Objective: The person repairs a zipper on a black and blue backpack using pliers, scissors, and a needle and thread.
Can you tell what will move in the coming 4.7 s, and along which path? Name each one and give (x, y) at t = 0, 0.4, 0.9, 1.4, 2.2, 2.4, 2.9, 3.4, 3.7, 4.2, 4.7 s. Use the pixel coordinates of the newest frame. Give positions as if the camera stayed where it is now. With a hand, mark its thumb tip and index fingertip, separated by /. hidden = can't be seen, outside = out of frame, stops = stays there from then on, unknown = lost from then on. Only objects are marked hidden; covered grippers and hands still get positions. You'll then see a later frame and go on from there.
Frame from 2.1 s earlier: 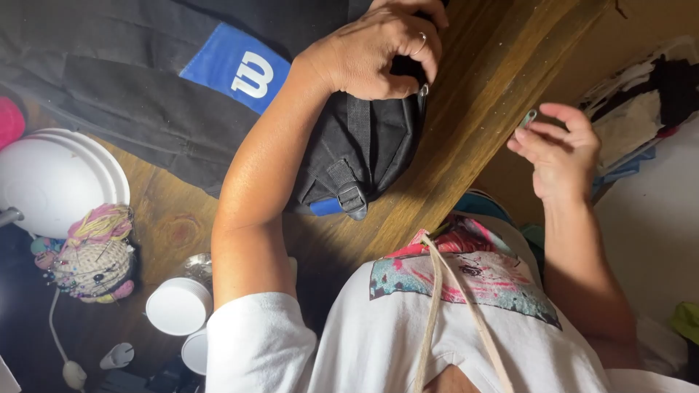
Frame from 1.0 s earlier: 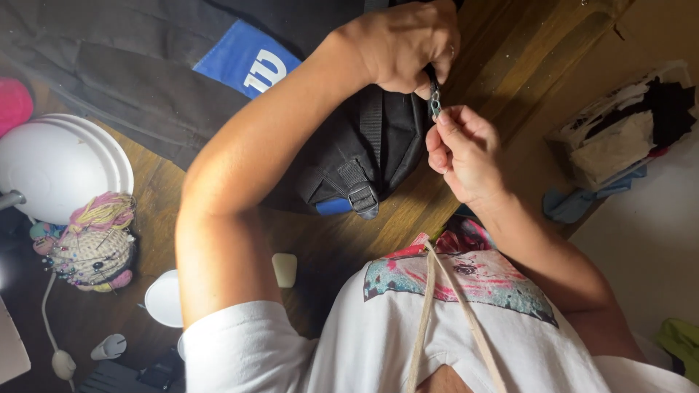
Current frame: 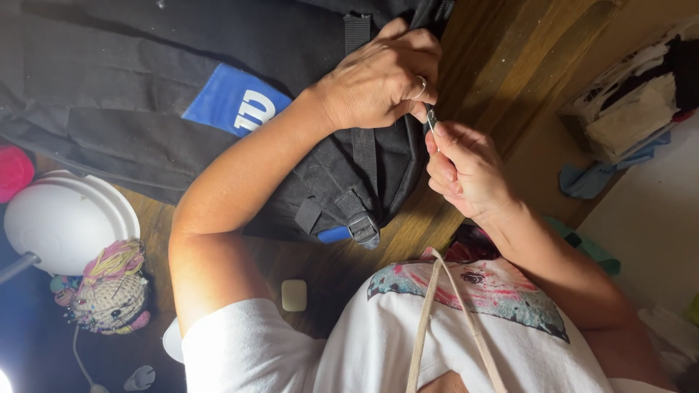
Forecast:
black and blue Wilson backpack: (235, 109) (233, 120) (267, 126) (328, 135) (361, 150) (363, 144) (342, 150) (287, 78) (280, 84) (299, 137) (265, 139)
metal zipper pull tab: (433, 122) (453, 113) (449, 114) (339, 183) stops
pliers with red and black handles: hidden hidden hidden outside outside outside outside (450, 12) (426, 26) (445, 120) (415, 105)
left hand: (430, 116)/(434, 106) (438, 122)/(437, 108) (436, 173)/(391, 129) (437, 132)/(410, 139) (411, 140)/(397, 152) (395, 144)/(380, 150) (311, 192)/(317, 206) (269, 153)/(285, 177) (275, 152)/(290, 180) (367, 162)/(377, 145) (344, 163)/(356, 149)
right hand: (438, 126)/(433, 151) (456, 103)/(456, 129) (460, 113)/(458, 75) outside outside outside outside outside outside/(433, 2) (594, 40)/(466, 108) (584, 30)/(455, 107)

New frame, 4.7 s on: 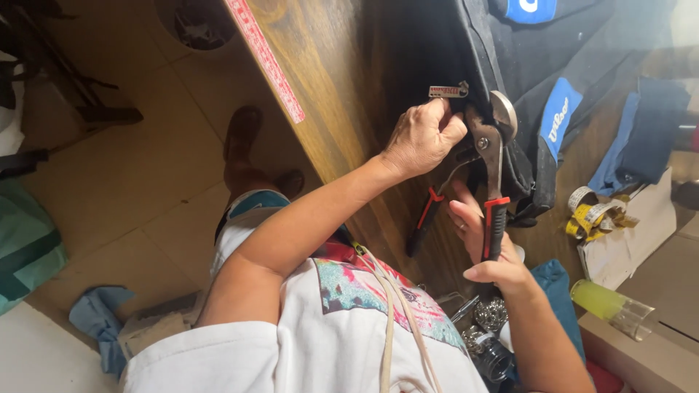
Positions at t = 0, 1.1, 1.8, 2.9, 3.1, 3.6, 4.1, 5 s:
black and blue Wilson backpack: (546, 82) (544, 50) (554, 38) (549, 58) (557, 53) (566, 59) (563, 44) (541, 43)
metal zipper pull tab: (446, 92) (446, 92) (446, 92) (446, 92) (446, 92) (468, 87) (463, 76) (452, 105)
pliers with red and black handles: (475, 180) (480, 176) (511, 131) (503, 166) (508, 166) (510, 172) (529, 156) (503, 161)
left hand: (464, 114)/(446, 127) (450, 75)/(468, 34) (496, 54)/(468, 49) (472, 142)/(466, 148) (482, 115)/(453, 109) (479, 121)/(470, 115) (481, 110)/(478, 110) (437, 108)/(449, 106)
right hand: (469, 278)/(454, 204) (489, 272)/(464, 204) (564, 214)/(507, 146) (535, 249)/(485, 187) (538, 255)/(487, 177) (512, 250)/(492, 179) (558, 237)/(513, 173) (524, 238)/(489, 173)

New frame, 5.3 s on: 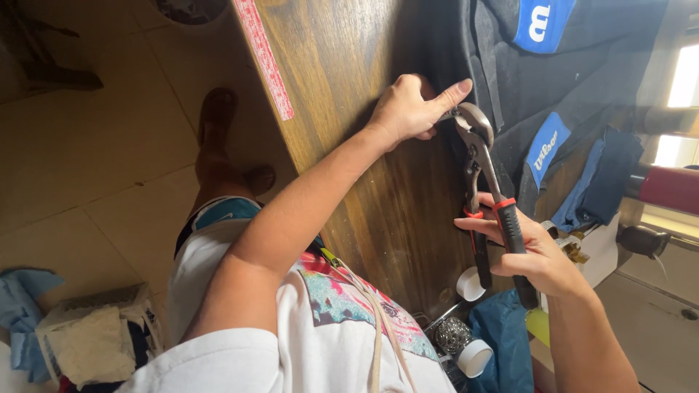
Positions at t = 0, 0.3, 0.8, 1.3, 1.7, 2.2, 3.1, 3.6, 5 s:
black and blue Wilson backpack: (552, 82) (560, 84) (560, 84) (560, 84) (560, 84) (560, 84) (560, 84) (560, 84) (514, 89)
metal zipper pull tab: (448, 114) (459, 108) (467, 125) (467, 130) (465, 134) (471, 129) (466, 126) (448, 119) (414, 77)
pliers with red and black handles: (488, 191) (500, 190) (494, 188) (492, 192) (498, 192) (496, 193) (496, 238) (427, 258) (414, 261)
left hand: (471, 82)/(427, 109) (473, 81)/(440, 107) (473, 96)/(464, 123) (469, 103)/(461, 128) (468, 113)/(462, 130) (469, 119)/(464, 131) (462, 125)/(453, 138) (436, 111)/(442, 109) (457, 178)/(469, 156)
right hand: (499, 265)/(471, 216) (514, 268)/(485, 202) (494, 264)/(478, 226) (490, 263)/(474, 229) (481, 274)/(490, 186) (493, 271)/(469, 206) (507, 311)/(469, 241) (418, 298)/(414, 266) (405, 75)/(395, 90)

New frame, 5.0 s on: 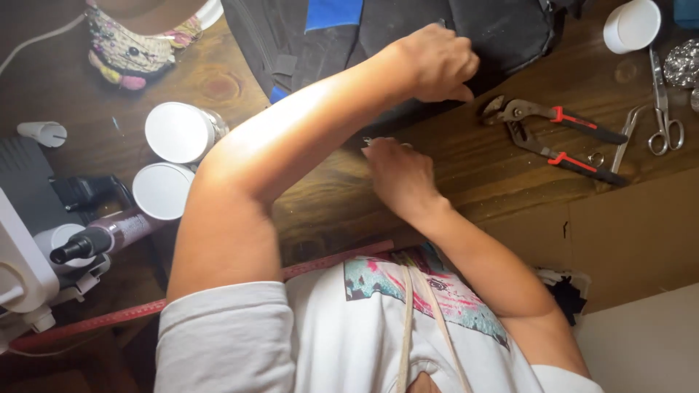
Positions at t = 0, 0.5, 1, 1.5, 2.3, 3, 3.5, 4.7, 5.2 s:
black and blue Wilson backpack: (393, 33) (403, 52) (416, 31) (373, 29) (410, 59) (378, 40) (388, 40) (395, 20) (395, 20)
metal zipper pull tab: (369, 142) (415, 121) (518, 86) (449, 117) (404, 140) (521, 95) stops
clear jar of metal rings: hidden hidden outside outside outside outside outside outside (691, 191)
white jar lid: (631, 26) (631, 26) (631, 26) (631, 26) (631, 26) (631, 26) (631, 26) (698, 91) outside
left hand: (473, 99)/(453, 73) (353, 120)/(354, 110) (425, 107)/(373, 106) (516, 51)/(511, 46) (360, 129)/(360, 124) (369, 134)/(369, 125) (363, 138)/(373, 125) (694, 124)/(679, 68) outside
right hand: (368, 153)/(378, 159) (420, 122)/(428, 131) (515, 92)/(512, 103) (450, 129)/(450, 140) (407, 139)/(423, 149) (524, 162)/(564, 118) (592, 167)/(603, 169) outside (690, 180)/outside

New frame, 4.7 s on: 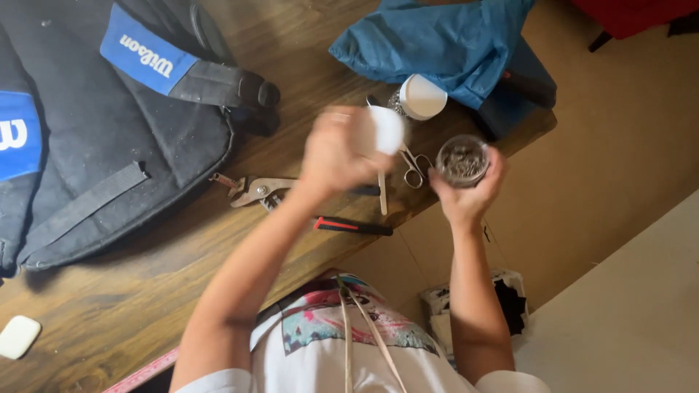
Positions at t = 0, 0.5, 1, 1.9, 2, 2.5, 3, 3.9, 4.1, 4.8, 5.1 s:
black and blue Wilson backpack: (98, 126) (98, 126) (98, 126) (98, 126) (98, 126) (106, 138) (118, 116) (120, 125) (118, 113) (119, 113) (146, 117)
metal zipper pull tab: (224, 180) (224, 180) (224, 180) (224, 180) (224, 180) (224, 180) (224, 180) (202, 158) (209, 156) (195, 165) hidden
pliers with red and black handles: (306, 204) (306, 204) (306, 204) (342, 168) (325, 171) (342, 173) stops
clear jar of metal rings: (463, 164) (466, 198) (460, 132) (455, 127) stops
white jar lid: (381, 131) (463, 189) (476, 130) (468, 122) stops
left hand: (390, 158)/(364, 114) (490, 213)/(463, 164) (404, 217)/(405, 190) (0, 365)/outside outside (42, 322)/outside (57, 193)/(60, 212) (176, 214)/(128, 173) (172, 156)/(169, 161) (233, 144)/(208, 127) (245, 138)/(242, 133)
right hand: (424, 167)/(489, 148) (437, 197)/(481, 180) (436, 145)/(475, 118) (341, 204)/(361, 181) (310, 195)/(321, 175) (116, 223)/(119, 211) (130, 190)/(171, 131) (202, 161)/(217, 172) (213, 160)/(219, 159) (193, 172)/(202, 172) (204, 188)/(213, 191)

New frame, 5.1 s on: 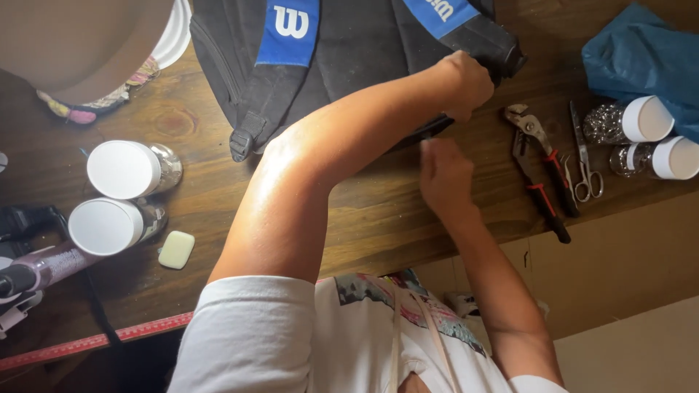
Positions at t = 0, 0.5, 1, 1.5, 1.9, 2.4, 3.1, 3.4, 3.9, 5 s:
black and blue Wilson backpack: (349, 60) (352, 62) (359, 73) (357, 66) (356, 11) outside (373, 112) (366, 120) (336, 140) (336, 151)
left hand: (460, 112)/(455, 106) (468, 121)/(431, 105) (371, 165)/(365, 142) (364, 161)/(364, 153) outside outside (266, 179)/(267, 129) (312, 170)/(264, 135) (286, 162)/(269, 153) (284, 153)/(268, 138)
right hand: (427, 148)/(428, 153) (346, 175)/(347, 177) (370, 168)/(368, 173) (480, 123)/(479, 127) outside outside (487, 104)/(473, 94) (340, 205)/(335, 196) (333, 206)/(341, 214) (377, 227)/(382, 228)

